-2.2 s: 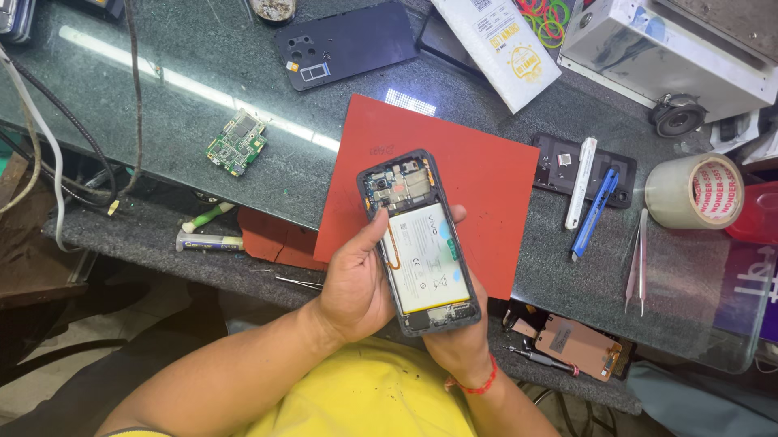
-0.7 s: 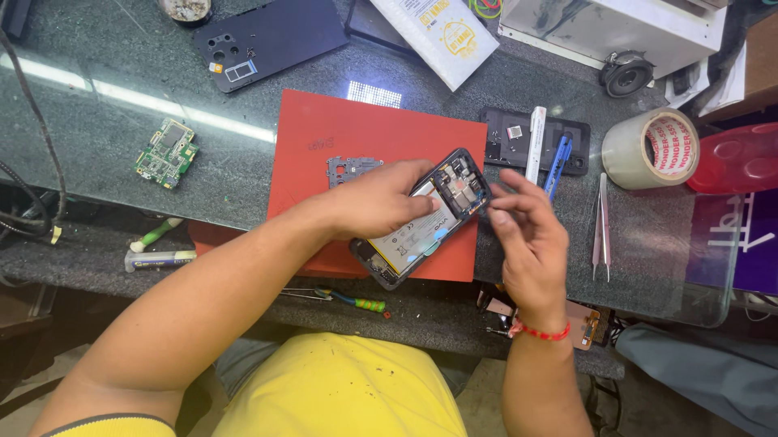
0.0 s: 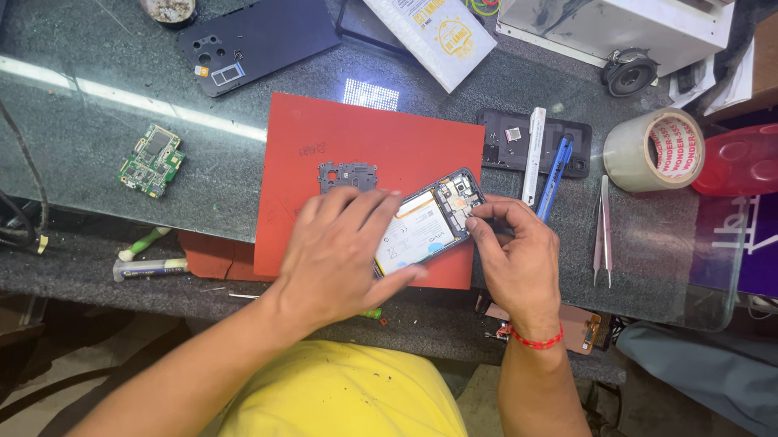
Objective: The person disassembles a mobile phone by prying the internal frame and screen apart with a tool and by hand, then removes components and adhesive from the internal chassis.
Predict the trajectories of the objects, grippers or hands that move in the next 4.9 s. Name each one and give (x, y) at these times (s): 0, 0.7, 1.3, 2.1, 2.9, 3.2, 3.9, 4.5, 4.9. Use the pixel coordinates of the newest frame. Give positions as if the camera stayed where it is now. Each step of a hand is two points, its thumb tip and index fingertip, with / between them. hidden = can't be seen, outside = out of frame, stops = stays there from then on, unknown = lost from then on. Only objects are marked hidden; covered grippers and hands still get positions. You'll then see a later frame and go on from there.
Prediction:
opened phone chassis with white battery: (419, 227) (412, 235) (410, 236) stops
dark grey hollow phone frame: (419, 226) (411, 232) (412, 232) (422, 209) (417, 198) (420, 194) stops
grey motherboard cover with black film: (348, 180) (332, 161) (331, 169) stops
left hand: (418, 275)/(394, 193) (367, 265)/(359, 208) (384, 284)/(374, 255) (380, 241)/(370, 222) (371, 220)/(367, 208) (367, 220)/(363, 205) stops
right hand: (474, 220)/(478, 211) (466, 227)/(474, 220) (499, 238)/(515, 230) (473, 216)/(473, 206) (459, 194)/(464, 190) (460, 191)/(463, 186) (464, 187)/(469, 183) (454, 190)/(462, 183) (448, 189)/(451, 183)

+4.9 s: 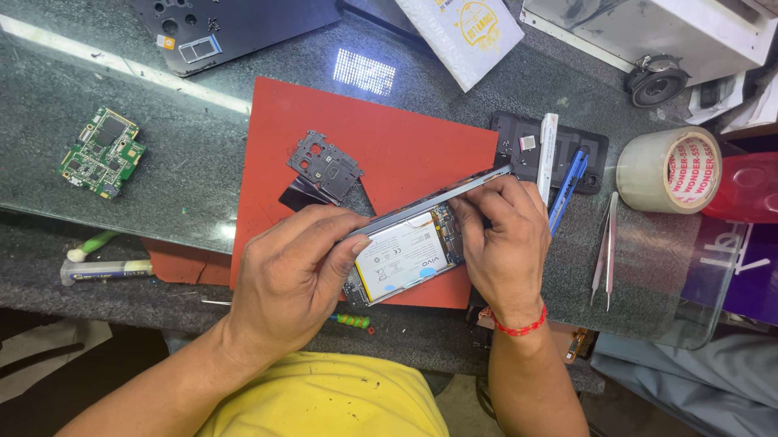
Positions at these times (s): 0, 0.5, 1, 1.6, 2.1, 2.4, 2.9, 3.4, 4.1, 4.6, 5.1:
right hand: (456, 200)/(461, 194) (457, 200)/(465, 198) (458, 201)/(467, 201) (453, 199)/(461, 195) (452, 198)/(462, 194) (453, 193)/(462, 189) (452, 193)/(463, 191) (445, 189)/(463, 190) (464, 215)/(463, 205) (449, 216)/(445, 203) (454, 215)/(450, 204)

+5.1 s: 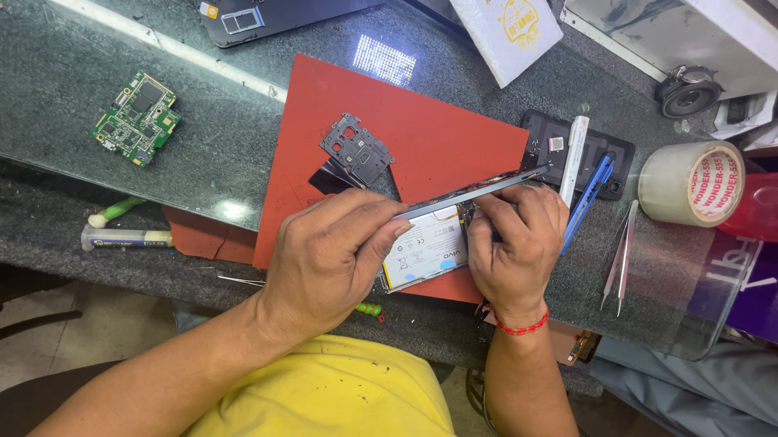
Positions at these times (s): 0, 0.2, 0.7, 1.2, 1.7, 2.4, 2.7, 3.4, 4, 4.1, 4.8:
dark grey hollow phone frame: (459, 198) (460, 197) (456, 200) (455, 201) (456, 205) (453, 201) (456, 204) (457, 205) (449, 197) (442, 189) (413, 172)
left hand: (404, 226)/(398, 211) (403, 226)/(398, 212) (404, 228)/(399, 214) (403, 231)/(397, 215) (400, 234)/(392, 217) (396, 234)/(393, 218) (397, 233)/(393, 217) (400, 235)/(395, 218) (387, 226)/(385, 209) (382, 222)/(377, 204) (347, 209)/(344, 193)
right hand: (482, 211)/(480, 200) (479, 213)/(475, 200) (467, 211)/(462, 189) (470, 213)/(463, 192) (501, 197)/(510, 195) (477, 214)/(483, 198) (490, 218)/(501, 207) (467, 223)/(473, 214) (479, 203)/(484, 188) (480, 199)/(482, 187) (485, 185)/(478, 175)

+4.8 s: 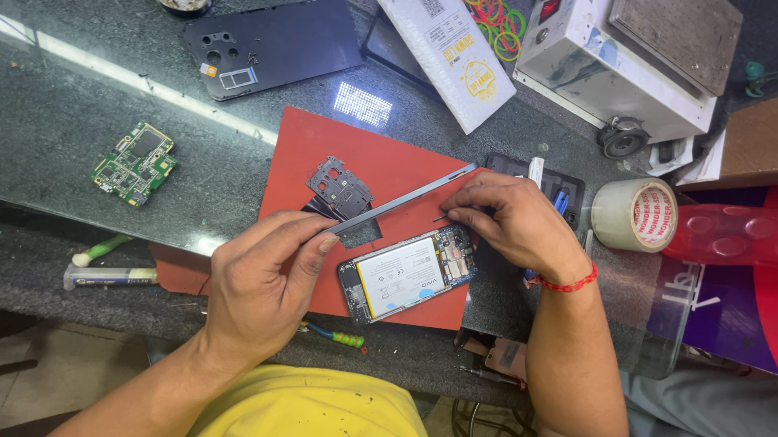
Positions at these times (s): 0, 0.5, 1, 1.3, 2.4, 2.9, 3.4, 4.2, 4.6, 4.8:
dark grey hollow phone frame: (391, 205) (388, 214) (416, 292) (405, 337) (394, 343) (364, 313) (355, 306) (394, 333) (398, 337) (401, 338)
left hand: (333, 239)/(330, 224) (314, 251)/(310, 234) (342, 341)/(336, 315) (338, 355)/(342, 332) (377, 318)/(382, 316) (367, 299)/(378, 301) (372, 300)/(376, 314) (386, 316)/(390, 318) stops
right hand: (455, 216)/(449, 208) (446, 221)/(451, 211) (466, 271)/(478, 230) (466, 279)/(463, 263) (434, 291)/(429, 250) (441, 298)/(438, 279) (434, 291)/(437, 277) (433, 296)/(456, 278) (428, 294)/(453, 277) (429, 293)/(454, 269)

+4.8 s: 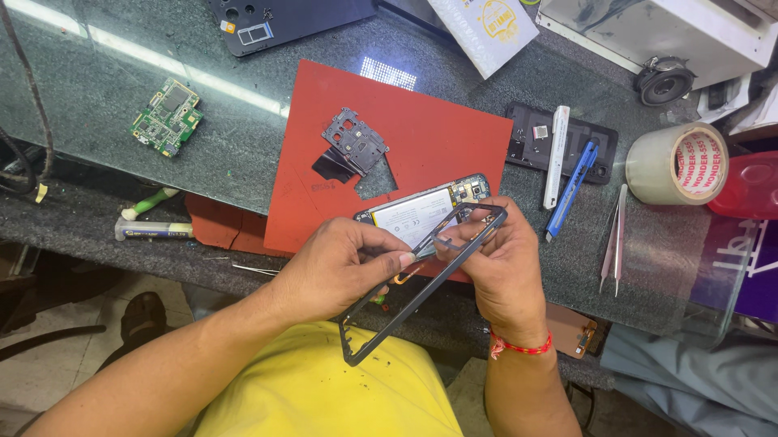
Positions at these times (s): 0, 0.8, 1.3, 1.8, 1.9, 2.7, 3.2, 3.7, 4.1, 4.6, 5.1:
dark grey hollow phone frame: (421, 282) (412, 272) (410, 277) (413, 279) (416, 281) (417, 272) (425, 277) (427, 279) (421, 275) (400, 294) (387, 277)
left hand: (408, 261)/(408, 266) (409, 258)/(411, 266) (411, 260)/(417, 270) (413, 263)/(414, 273) (412, 263)/(412, 272) (415, 261)/(417, 267) (418, 261)/(417, 270) (419, 263)/(418, 268) (417, 263)/(419, 267) (419, 257)/(422, 264) (414, 252)/(418, 253)
right hand: (448, 238)/(473, 215) (451, 248)/(470, 229) (451, 253)/(446, 239) (460, 248)/(450, 238) (460, 248)/(450, 235) (453, 244)/(448, 232) (453, 246)/(449, 238) (453, 244)/(456, 236) (450, 245)/(463, 234) (442, 253)/(442, 241) (434, 255)/(442, 227)

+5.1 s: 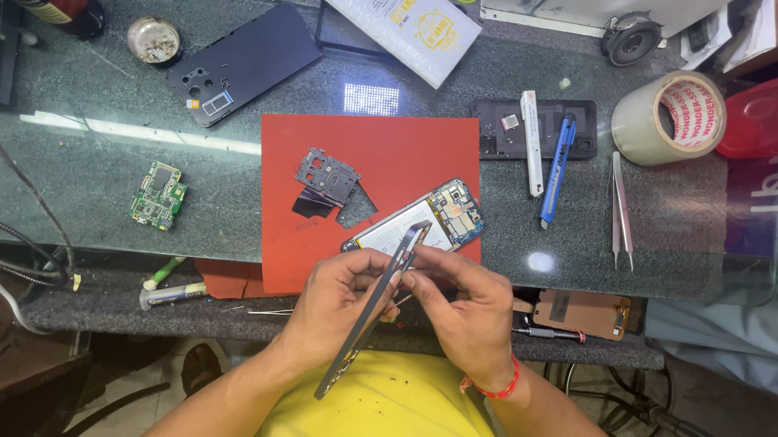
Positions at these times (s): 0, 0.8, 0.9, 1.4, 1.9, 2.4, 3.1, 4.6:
dark grey hollow phone frame: (373, 310) (368, 304) (370, 308) (464, 325) (412, 308) (356, 319) (377, 320) (383, 321)
left hand: (395, 280)/(402, 279) (394, 278)/(405, 282) (393, 278)/(402, 280) (482, 320)/(486, 314) (427, 298)/(434, 294) (372, 298)/(378, 298) (379, 307)/(382, 309) (386, 312)/(391, 311)
right hand: (414, 279)/(416, 251) (407, 281)/(411, 253) (407, 279)/(408, 255) (496, 318)/(505, 303) (461, 298)/(484, 286) (388, 290)/(414, 303) (403, 306)/(424, 329) (414, 318)/(415, 344)

